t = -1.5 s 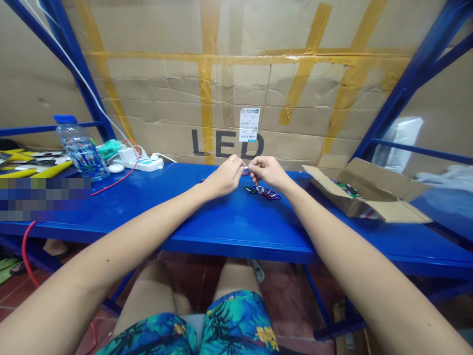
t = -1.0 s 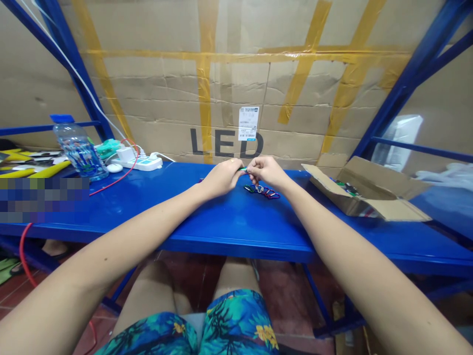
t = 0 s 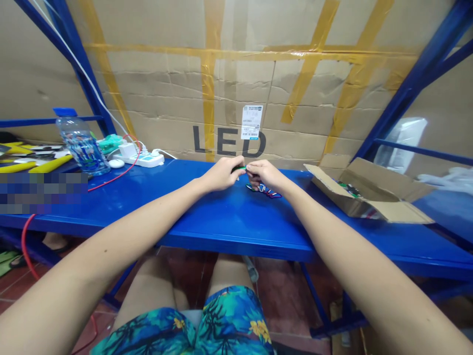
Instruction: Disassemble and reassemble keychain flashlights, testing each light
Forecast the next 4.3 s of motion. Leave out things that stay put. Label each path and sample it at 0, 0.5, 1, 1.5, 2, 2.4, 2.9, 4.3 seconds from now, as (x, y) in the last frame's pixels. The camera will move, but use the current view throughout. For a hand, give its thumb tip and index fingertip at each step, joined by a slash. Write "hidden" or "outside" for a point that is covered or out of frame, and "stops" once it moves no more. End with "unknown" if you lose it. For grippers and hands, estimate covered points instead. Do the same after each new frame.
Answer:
green keychain flashlight: (240, 169) (231, 165) (232, 170) (234, 171) (234, 172) (234, 172) (231, 167) (238, 173)
left hand: (243, 170)/(242, 172) (237, 166)/(235, 169) (238, 173)/(240, 170) (237, 173)/(238, 175) (238, 176)/(238, 174) (238, 174)/(239, 173) (233, 170)/(232, 168) (210, 139)/(236, 155)
right hand: (242, 165)/(254, 174) (249, 188)/(251, 188) (246, 176)/(247, 179) (243, 171)/(245, 174) (245, 172)/(246, 173) (244, 171)/(244, 174) (250, 166)/(248, 170) (236, 176)/(241, 183)

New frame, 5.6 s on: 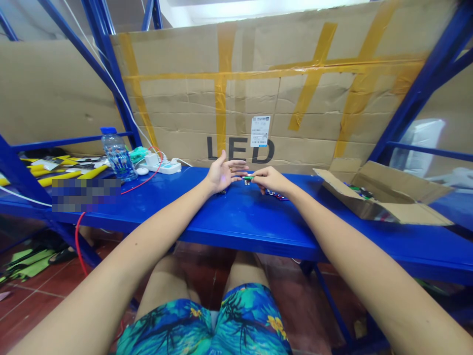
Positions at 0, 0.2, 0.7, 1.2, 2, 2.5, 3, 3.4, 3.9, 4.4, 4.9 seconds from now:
green keychain flashlight: (250, 177) (250, 176) (250, 176) (249, 176) (250, 176) (249, 177) (249, 174) (245, 174) (244, 170) (247, 164) (246, 171)
left hand: (224, 147)/(247, 164) (225, 148)/(247, 164) (225, 147)/(246, 164) (225, 148)/(246, 164) (225, 148)/(246, 163) (234, 153)/(246, 166) (249, 175)/(246, 173) (249, 174)/(245, 174) (245, 174)/(244, 171) (243, 166)/(244, 165) (239, 171)/(244, 170)
right hand: (252, 181)/(249, 185) (251, 181)/(248, 184) (251, 181)/(247, 184) (250, 180)/(250, 184) (250, 180)/(251, 184) (251, 181)/(250, 181) (251, 177)/(255, 174) (256, 167)/(259, 169) (261, 164)/(265, 166) (263, 166)/(262, 167) (260, 170)/(258, 172)

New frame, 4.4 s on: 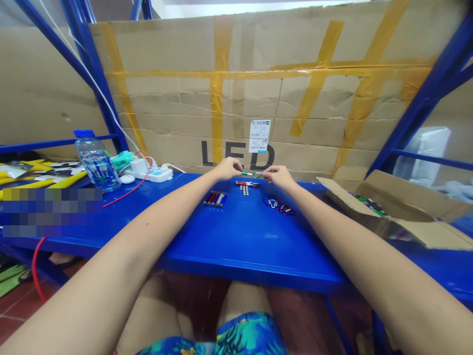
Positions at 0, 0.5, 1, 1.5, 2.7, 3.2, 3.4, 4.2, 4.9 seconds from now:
blue keychain flashlight: (224, 199) (224, 199) (224, 199) (224, 199) (226, 197) (230, 196) (248, 192) (267, 177) (265, 181)
left hand: (241, 174)/(243, 173) (237, 179)/(242, 178) (235, 179)/(242, 179) (235, 178)/(244, 179) (226, 194)/(227, 196) (230, 195)/(231, 196) (235, 200)/(235, 201) (242, 192)/(247, 195) (240, 196)/(245, 198)
right hand: (263, 174)/(262, 175) (259, 178)/(258, 180) (259, 180)/(251, 179) (256, 181)/(248, 181) (232, 200)/(223, 200) (231, 207)/(229, 205) (251, 200)/(249, 193) (271, 187)/(268, 185) (270, 191)/(267, 189)

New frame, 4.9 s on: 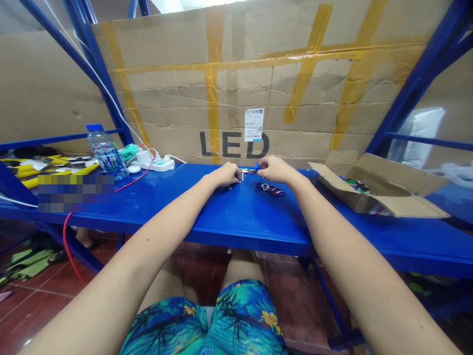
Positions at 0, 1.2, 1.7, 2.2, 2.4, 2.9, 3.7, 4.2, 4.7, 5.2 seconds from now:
blue keychain flashlight: (257, 167) (250, 175) (251, 173) (256, 168) (258, 165) (260, 165) (257, 172) stops
left hand: (235, 181)/(240, 183) (235, 183)/(239, 185) (235, 183)/(238, 185) (239, 171)/(242, 172) (245, 178)/(249, 180) (256, 186)/(253, 186) (254, 173)/(255, 174) (252, 173)/(253, 174) (252, 174)/(254, 173) (253, 172)/(258, 169)
right hand: (261, 174)/(259, 173) (248, 183)/(245, 183) (251, 180)/(245, 179) (252, 172)/(249, 172) (255, 170)/(252, 169) (258, 172)/(254, 169) (253, 179)/(251, 178) (252, 179)/(252, 178) (253, 178)/(253, 178) (254, 175)/(250, 173)

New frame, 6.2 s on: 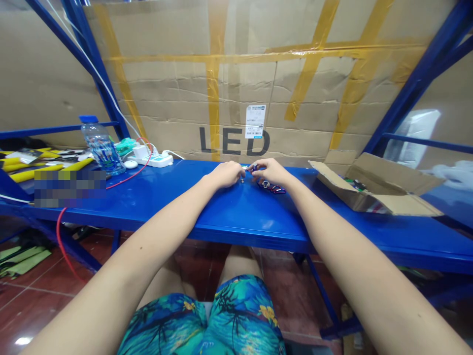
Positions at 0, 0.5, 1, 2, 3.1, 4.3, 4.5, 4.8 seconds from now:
blue keychain flashlight: (254, 168) (255, 169) (255, 170) (257, 170) (256, 169) (241, 161) stops
left hand: (237, 175)/(244, 179) (237, 179)/(241, 182) (241, 172)/(242, 173) (240, 182)/(241, 184) (250, 169)/(252, 167) (245, 164)/(245, 163) (248, 166)/(248, 166) (250, 167)/(249, 167)
right hand: (253, 176)/(248, 172) (253, 179)/(247, 175) (254, 180)/(248, 177) (257, 179)/(249, 176) (254, 177)/(251, 177) (254, 160)/(254, 160) (251, 161)/(252, 162) (251, 164)/(252, 165)

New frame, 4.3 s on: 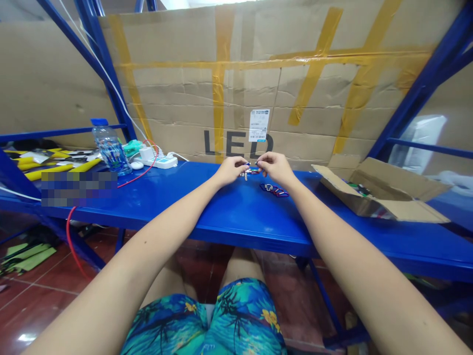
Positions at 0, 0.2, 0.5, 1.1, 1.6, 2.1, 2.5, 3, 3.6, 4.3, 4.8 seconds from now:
left hand: (249, 167)/(249, 166) (252, 169)/(251, 169) (253, 170)/(252, 170) (252, 169)/(253, 169) (251, 169)/(253, 170) (253, 167)/(252, 173) (255, 168)/(254, 172) (255, 171)/(254, 175) (248, 165)/(250, 166) (243, 169)/(245, 168) (249, 175)/(246, 177)
right hand: (258, 163)/(258, 163) (255, 164)/(255, 165) (255, 167)/(256, 168) (254, 167)/(258, 170) (256, 168)/(258, 170) (257, 168)/(259, 170) (256, 168)/(260, 170) (255, 169)/(260, 171) (260, 176)/(263, 177) (252, 186)/(248, 185) (251, 178)/(250, 180)

